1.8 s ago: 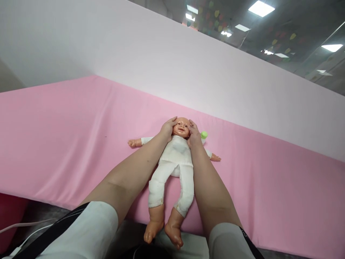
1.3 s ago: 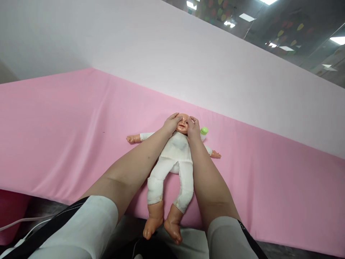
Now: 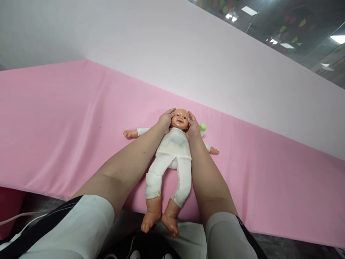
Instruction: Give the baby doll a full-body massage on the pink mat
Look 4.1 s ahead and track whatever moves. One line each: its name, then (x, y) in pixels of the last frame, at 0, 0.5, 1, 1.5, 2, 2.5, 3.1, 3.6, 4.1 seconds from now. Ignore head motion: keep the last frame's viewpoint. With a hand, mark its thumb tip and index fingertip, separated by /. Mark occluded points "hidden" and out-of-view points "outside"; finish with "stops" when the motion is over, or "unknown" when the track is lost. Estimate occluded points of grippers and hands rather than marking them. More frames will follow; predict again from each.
left hand: (177, 113)/(176, 108) (181, 114)/(178, 109) (179, 114)/(177, 109) (181, 114)/(178, 109) (180, 115)/(178, 109) (178, 114)/(179, 110) (181, 126)/(178, 117) (178, 123)/(177, 116) (177, 120)/(177, 116)

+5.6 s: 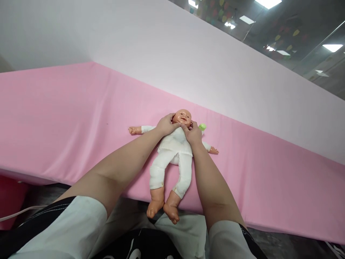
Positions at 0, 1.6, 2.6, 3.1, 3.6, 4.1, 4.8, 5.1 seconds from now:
left hand: (181, 124)/(177, 115) (180, 120)/(178, 113) (181, 123)/(178, 113) (177, 117)/(177, 112) unknown
right hand: (181, 124)/(188, 121) (187, 122)/(187, 120) (182, 124)/(189, 121) (189, 121)/(188, 121) (187, 122)/(188, 121) (196, 126)/(200, 122) (197, 133)/(201, 123) (197, 132)/(201, 122)

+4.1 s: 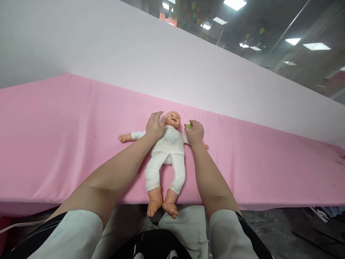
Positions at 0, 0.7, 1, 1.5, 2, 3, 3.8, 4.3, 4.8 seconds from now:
left hand: (165, 117)/(165, 113) (185, 116)/(185, 121) (184, 116)/(186, 120) (171, 119)/(179, 122) (149, 114)/(164, 117) (151, 114)/(167, 116) (147, 113)/(161, 115) (158, 116)/(174, 119) (164, 127)/(164, 132)
right hand: (185, 125)/(188, 122) (187, 132)/(190, 121) (186, 131)/(189, 121) (186, 130)/(186, 121) (154, 154)/(155, 133) (150, 157)/(149, 133) (153, 153)/(152, 137) (155, 148)/(161, 127) (163, 144)/(161, 148)

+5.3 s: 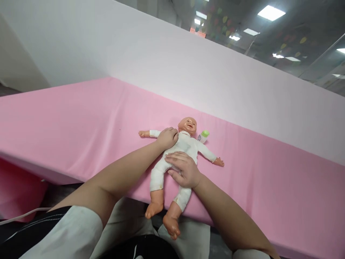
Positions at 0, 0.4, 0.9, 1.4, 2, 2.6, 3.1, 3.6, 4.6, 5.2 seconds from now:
left hand: (177, 133)/(177, 135) (178, 134)/(177, 135) (178, 134)/(178, 135) (190, 160)/(198, 154) (176, 133)/(178, 133) (176, 134)/(177, 135) (184, 148)/(189, 144) (190, 157)/(196, 148) (174, 134)/(178, 134) (183, 141)/(186, 141)
right hand: (168, 171)/(164, 159) (181, 151)/(181, 140) (196, 148)/(193, 138) (195, 149)/(193, 140) (193, 148)/(191, 140) (173, 158)/(173, 143) (194, 145)/(191, 139) (195, 146)/(191, 138) (169, 168)/(167, 149) (196, 147)/(194, 138)

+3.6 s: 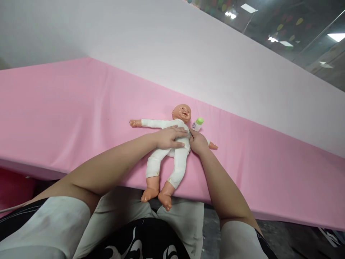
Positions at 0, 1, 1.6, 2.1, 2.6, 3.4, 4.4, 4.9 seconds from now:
left hand: (184, 146)/(190, 137) (168, 124)/(171, 124) (177, 131)/(180, 131) (184, 142)/(189, 136) (169, 123)/(170, 125) (166, 127)/(166, 127) (146, 116)/(142, 111) (145, 115)/(144, 111)
right hand: (189, 135)/(185, 128) (164, 157)/(161, 139) (191, 136)/(188, 127) (191, 136)/(186, 128) (179, 140)/(177, 130) (188, 134)/(188, 128) (208, 141)/(210, 141) (212, 137)/(214, 134)

